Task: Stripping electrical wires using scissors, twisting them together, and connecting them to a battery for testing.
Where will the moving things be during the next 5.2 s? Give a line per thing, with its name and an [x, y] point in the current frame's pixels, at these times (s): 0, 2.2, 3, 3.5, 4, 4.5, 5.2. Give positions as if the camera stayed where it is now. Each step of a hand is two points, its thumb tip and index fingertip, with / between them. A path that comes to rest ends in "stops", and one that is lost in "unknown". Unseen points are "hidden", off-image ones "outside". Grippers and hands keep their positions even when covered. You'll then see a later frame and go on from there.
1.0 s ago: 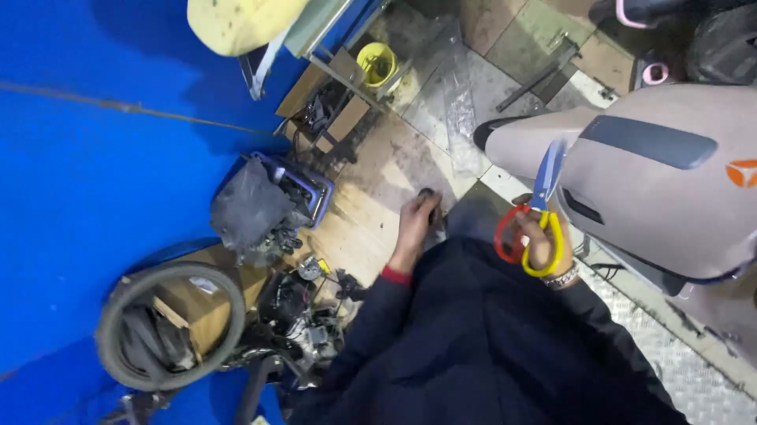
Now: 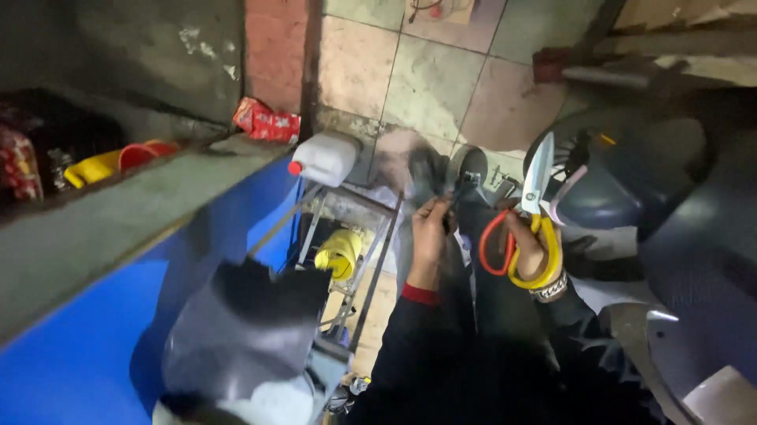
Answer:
scissors with red and yellow handles: [530, 213] [457, 61] outside outside outside outside outside
short red wire: hidden hidden outside outside outside [433, 13] hidden
left hand: [449, 198]/[449, 214] outside outside outside outside [404, 9]/[406, 17] [371, 2]/[377, 14]
right hand: [498, 205]/[492, 218] [439, 60]/[435, 66] outside outside outside [461, 5]/outside [458, 0]/[460, 6]

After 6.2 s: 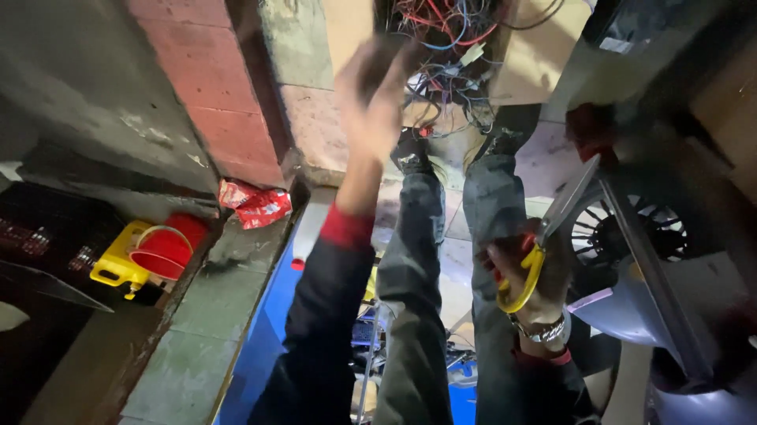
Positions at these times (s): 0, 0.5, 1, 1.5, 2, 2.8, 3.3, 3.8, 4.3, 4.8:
scissors with red and yellow handles: [538, 242] [529, 226] [556, 228] [575, 404] outside outside outside outside outside [479, 288]
thin yellow wire: hidden [476, 292] [424, 272] outside outside outside outside outside outside hidden
small black connector with metal terminals: hidden hidden hidden outside outside outside outside outside outside [317, 339]
left hand: [407, 63]/[411, 66] [460, 309]/[458, 305] [405, 302]/[407, 316] outside outside outside outside outside outside [347, 341]/[337, 339]
right hand: [492, 242]/[518, 226] [481, 244]/[496, 222] [505, 246]/[520, 234] [522, 400]/[530, 393] outside outside outside outside outside [433, 294]/[449, 283]

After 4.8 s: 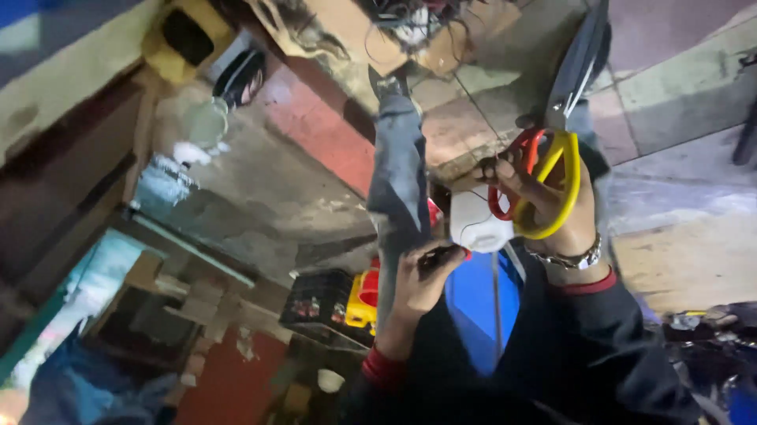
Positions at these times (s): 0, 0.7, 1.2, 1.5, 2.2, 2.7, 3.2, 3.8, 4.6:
scissors with red and yellow handles: [555, 123] [500, 32] [477, 40] [448, 34] [449, 43] [438, 35] [454, 62] [430, 61] [471, 80]
left hand: [464, 251]/[458, 256] outside outside/[350, 2] [357, 54]/[361, 45] [385, 49]/[387, 63] outside unknown
right hand: [501, 157]/[522, 140] [455, 63]/[487, 33] [444, 86]/[465, 49] [419, 80]/[434, 35] [418, 83]/[438, 46] [408, 74]/[423, 44] [418, 99]/[443, 61] [396, 100]/[415, 59] [433, 113]/[460, 70]

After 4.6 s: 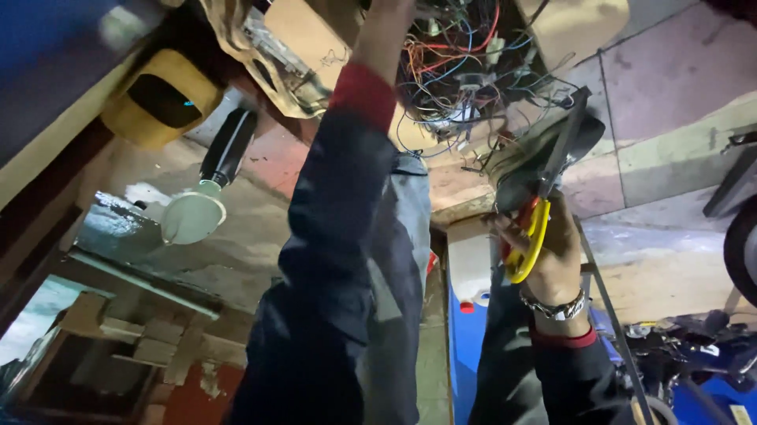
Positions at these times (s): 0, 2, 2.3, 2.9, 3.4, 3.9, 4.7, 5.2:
scissors with red and yellow handles: [543, 195] [530, 223] [543, 218] outside outside outside outside outside
right hand: [495, 224]/[527, 179] [495, 264]/[511, 234] [500, 261]/[527, 231] outside outside outside outside outside

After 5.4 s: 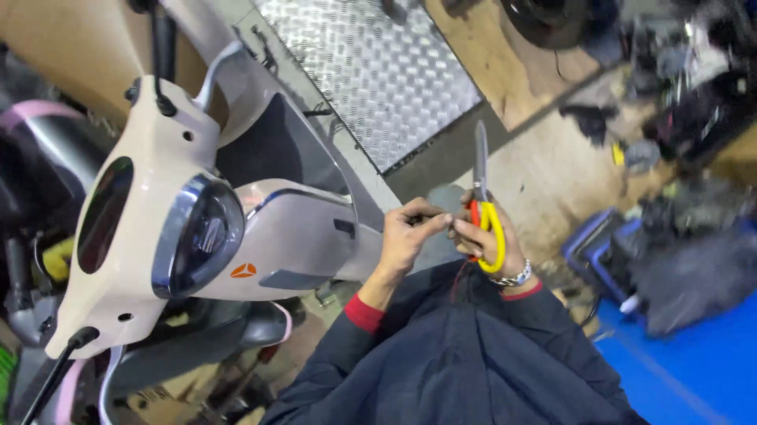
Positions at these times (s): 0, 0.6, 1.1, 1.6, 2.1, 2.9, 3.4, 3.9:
scissors with red and yellow handles: [480, 198] outside outside outside outside outside outside outside
short red wire: [459, 277] outside outside outside outside outside outside hidden
thin dark green wire: [425, 210] outside outside outside outside outside outside hidden
small black connector with metal terminals: [418, 220] hidden hidden outside outside hidden hidden hidden
left hand: [453, 217]/[445, 213] outside outside outside outside outside outside outside
right hand: [454, 225]/[462, 203] outside outside outside outside outside outside outside

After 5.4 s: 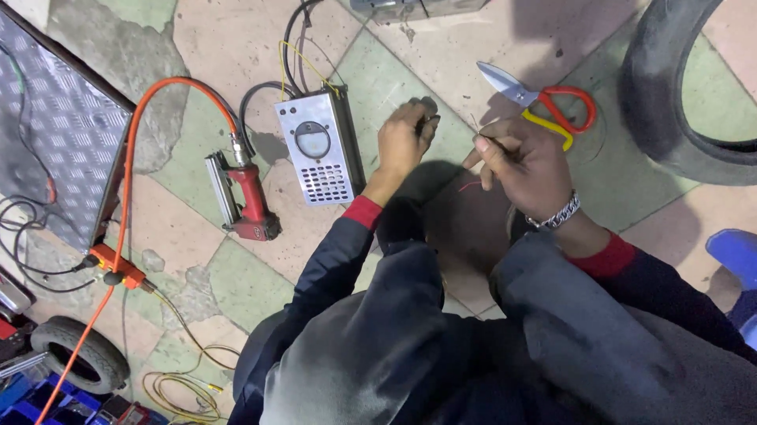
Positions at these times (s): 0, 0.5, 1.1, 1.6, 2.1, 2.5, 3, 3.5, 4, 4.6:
thin dark green wire: [475, 128] [476, 132] [477, 144] [473, 146] [468, 146] [467, 150] [462, 154] [466, 154] [459, 163] [464, 161]
small black connector with metal terminals: [423, 118] [462, 135] [467, 141] [462, 142] [460, 146] [459, 151] [455, 156] [455, 152] [449, 157] [455, 158]
left hand: [437, 120]/[429, 120] [466, 136]/[470, 119] [467, 148]/[468, 125] [462, 140]/[462, 125] [454, 145]/[436, 137] [451, 145]/[446, 131] [450, 149]/[444, 137] [453, 154]/[454, 145] [447, 164]/[459, 162] [456, 160]/[465, 169]
right hand: [481, 136]/[477, 139] [484, 137]/[481, 139] [475, 148]/[480, 145] [473, 148]/[476, 140] [475, 143]/[480, 137] [473, 146]/[468, 141] [471, 156]/[465, 148] [469, 153]/[468, 149] [488, 169]/[463, 159] [480, 171]/[469, 158]

